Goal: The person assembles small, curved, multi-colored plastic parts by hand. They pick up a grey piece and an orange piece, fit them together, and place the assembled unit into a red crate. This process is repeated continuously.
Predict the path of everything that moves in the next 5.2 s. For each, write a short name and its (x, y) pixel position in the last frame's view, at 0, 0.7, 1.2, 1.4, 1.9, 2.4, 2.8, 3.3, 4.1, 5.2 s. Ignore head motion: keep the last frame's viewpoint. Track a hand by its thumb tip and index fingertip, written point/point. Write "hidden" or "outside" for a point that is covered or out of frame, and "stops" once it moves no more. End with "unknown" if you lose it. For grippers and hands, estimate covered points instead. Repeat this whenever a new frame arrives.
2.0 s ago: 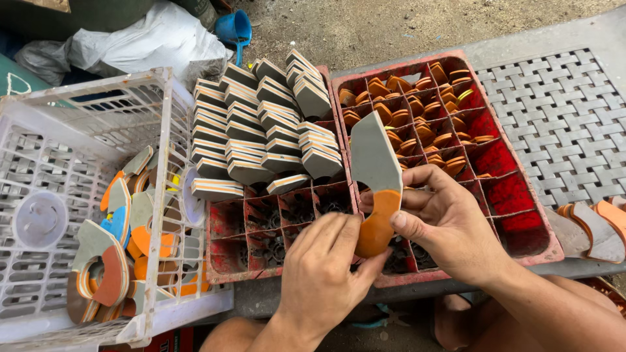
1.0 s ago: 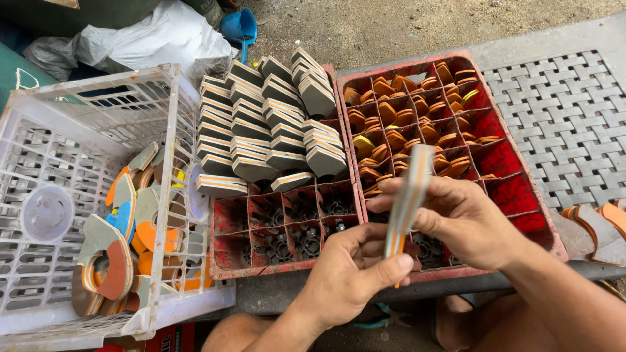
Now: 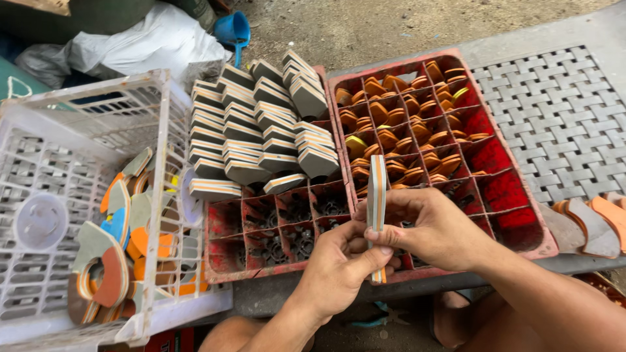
grey foam knife shape with orange handle: (377, 210) outside outside outside (515, 153) (461, 154) (439, 158) (434, 168) (427, 171) (427, 175)
curved orange handle piece: hidden hidden hidden hidden (497, 169) (436, 172) (392, 190) (395, 203) stops
left hand: (386, 245)/(390, 237) (500, 158)/(499, 150) (495, 164)/(493, 158) (486, 157)/(486, 160) (540, 101)/(504, 115) (428, 189)/(429, 173) (393, 214)/(383, 188) (398, 228)/(391, 202) (404, 229)/(397, 210) (406, 227)/(399, 210)
right hand: (370, 235)/(360, 217) (623, 126)/(608, 121) outside outside (522, 161)/(520, 135) (442, 177)/(436, 167) (411, 190)/(413, 183) (407, 203)/(405, 196) stops

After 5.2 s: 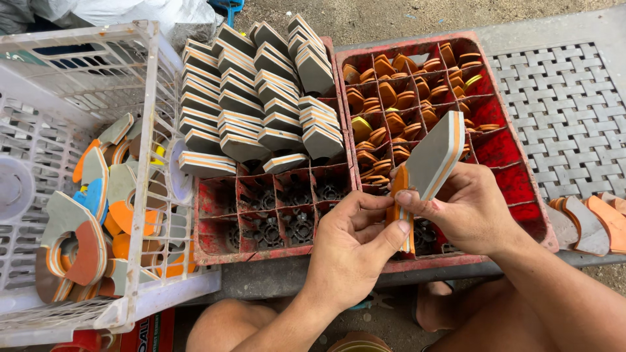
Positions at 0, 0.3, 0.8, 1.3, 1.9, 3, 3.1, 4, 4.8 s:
grey foam knife shape with orange handle: (428, 171) (457, 186) (448, 164) (411, 174) (406, 161) (455, 163) (446, 163) (382, 200) (401, 214)
curved orange handle piece: (398, 198) (408, 224) (401, 208) (400, 212) (398, 196) (401, 189) (402, 190) (379, 243) (392, 253)
left hand: (404, 225)/(397, 206) (389, 223)/(396, 212) (399, 216)/(391, 206) (425, 260)/(420, 213) (416, 240)/(403, 195) (390, 210)/(411, 204) (391, 210)/(412, 205) (366, 189)/(400, 224) (397, 226)/(406, 247)
right hand: (405, 198)/(405, 191) (419, 218)/(404, 187) (423, 190)/(414, 174) (433, 186)/(408, 172) (431, 174)/(429, 178) (409, 192)/(398, 177) (408, 193)/(399, 180) (416, 218)/(392, 198) (441, 174)/(399, 213)

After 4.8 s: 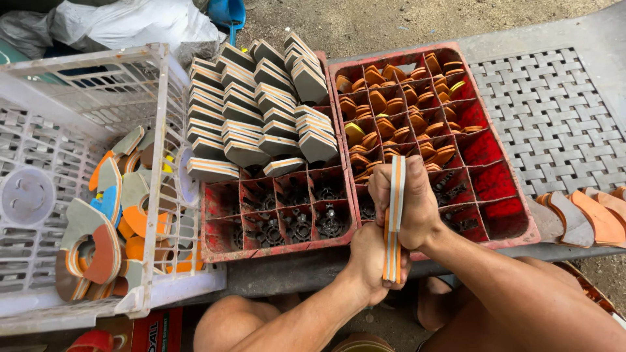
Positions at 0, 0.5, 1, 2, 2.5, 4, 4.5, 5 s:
grey foam knife shape with orange handle: (395, 210) (77, 151) (163, 156) stops
curved orange handle piece: (386, 246) (41, 202) (152, 156) stops
grey layered foam knife shape: (212, 172) (212, 172) (212, 172) (210, 161) (204, 152) (326, 149) (339, 167) (363, 177)
curved orange handle piece: hidden hidden hidden hidden hidden hidden (458, 150) (374, 199)
left hand: (392, 222)/(402, 242) (44, 211)/(88, 207) (70, 169)/(76, 178) (223, 153)/(204, 168) (205, 138)/(187, 149) (328, 173)/(321, 163) (348, 186)/(361, 179) (369, 191)/(377, 192)
right hand: (426, 167)/(392, 208) (475, 115)/(463, 141) (473, 127)/(480, 141) (463, 143)/(468, 152) (460, 137)/(471, 150) (450, 156)/(453, 154) (477, 121)/(482, 112) (377, 216)/(377, 183)

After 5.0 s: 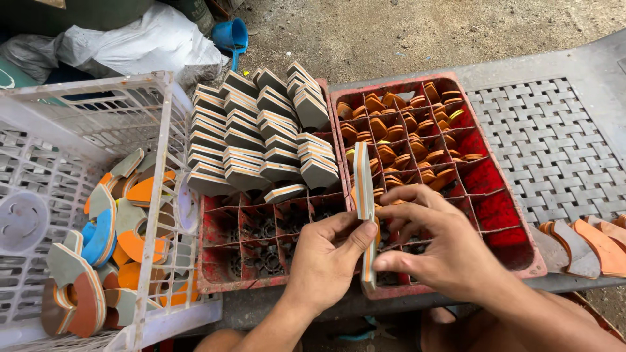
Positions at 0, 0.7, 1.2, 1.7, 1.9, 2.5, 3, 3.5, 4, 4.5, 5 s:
grey layered foam knife shape: (366, 210) (425, 203) (425, 199) (420, 199) (420, 201) (420, 203) (407, 191) (402, 193) (403, 189) (407, 192) (429, 209)
curved orange handle piece: (378, 233) (393, 235) (377, 224) (380, 229) (380, 228) (380, 230) (382, 223) (380, 222) (379, 221) (380, 222) (386, 232)
left hand: (372, 225)/(380, 225) (386, 252)/(384, 224) (386, 249)/(375, 224) (391, 254)/(380, 229) (390, 254)/(380, 229) (389, 253)/(379, 228) (390, 248)/(380, 222) (386, 244)/(377, 221) (386, 244)/(378, 221) (388, 247)/(382, 223) (397, 258)/(383, 224)
right hand: (381, 251)/(380, 216) (414, 233)/(404, 203) (402, 225)/(397, 202) (400, 228)/(396, 211) (398, 229)/(393, 210) (395, 230)/(393, 214) (393, 218)/(391, 204) (389, 220)/(387, 205) (390, 216)/(387, 200) (391, 217)/(390, 204) (396, 229)/(391, 201)

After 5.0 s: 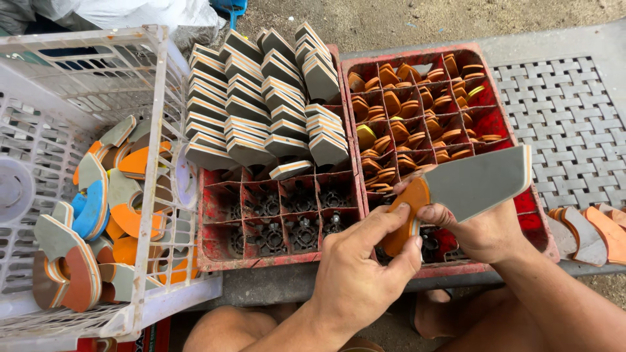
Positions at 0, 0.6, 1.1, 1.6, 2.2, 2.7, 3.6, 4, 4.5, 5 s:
grey layered foam knife shape: (458, 191) (474, 160) (471, 181) (453, 185) (471, 168) (476, 177) (405, 176) (404, 177) (396, 172) (412, 173)
curved orange handle piece: (406, 213) (422, 199) (410, 205) (406, 198) (415, 204) (444, 217) (416, 224) (420, 226) (406, 217) (394, 208)
left hand: (418, 241)/(404, 205) (416, 229)/(408, 210) (403, 220)/(409, 208) (416, 230)/(408, 201) (408, 225)/(408, 215) (441, 271)/(429, 219) (429, 251)/(412, 214) (431, 265)/(418, 201) (414, 234)/(392, 191) (412, 225)/(396, 223)
right hand: (417, 211)/(411, 182) (445, 185)/(426, 157) (430, 204)/(426, 168) (413, 202)/(412, 182) (436, 199)/(424, 165) (467, 217)/(437, 202) (418, 211)/(397, 203) (418, 202)/(398, 196) (406, 204)/(405, 190) (417, 197)/(408, 169)

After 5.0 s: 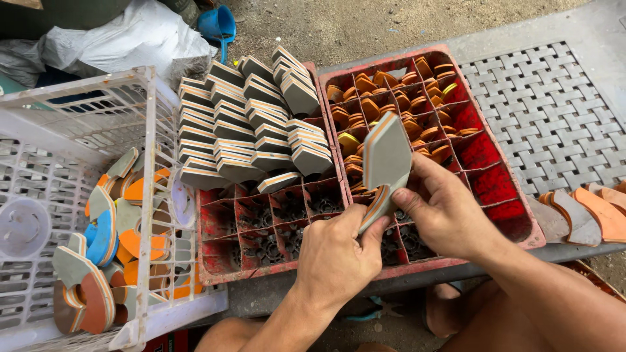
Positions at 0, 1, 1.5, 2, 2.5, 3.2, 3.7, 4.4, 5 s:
grey layered foam knife shape: (386, 171) (321, 173) (322, 172) (362, 189) (374, 196) (360, 189) (359, 187) (361, 197) (370, 219)
curved orange handle piece: (374, 207) (332, 212) (335, 215) (366, 242) (374, 244) (367, 242) (369, 239) (370, 252) (372, 271)
curved orange handle piece: hidden hidden (483, 138) (400, 213) (387, 234) (383, 230) (385, 228) (386, 240) (387, 252)
left hand: (390, 221)/(376, 221) (335, 196)/(348, 187) (337, 198)/(349, 190) (371, 218)/(377, 203) (380, 228)/(383, 207) (378, 227)/(383, 207) (378, 226)/(386, 208) (380, 232)/(388, 213) (384, 249)/(390, 226)
right hand: (395, 193)/(384, 168) (447, 153)/(445, 144) (483, 118)/(468, 112) (397, 204)/(391, 173) (388, 213)/(383, 191) (393, 261)/(380, 167) (393, 278)/(374, 174) (391, 291)/(378, 181) (387, 237)/(381, 210)

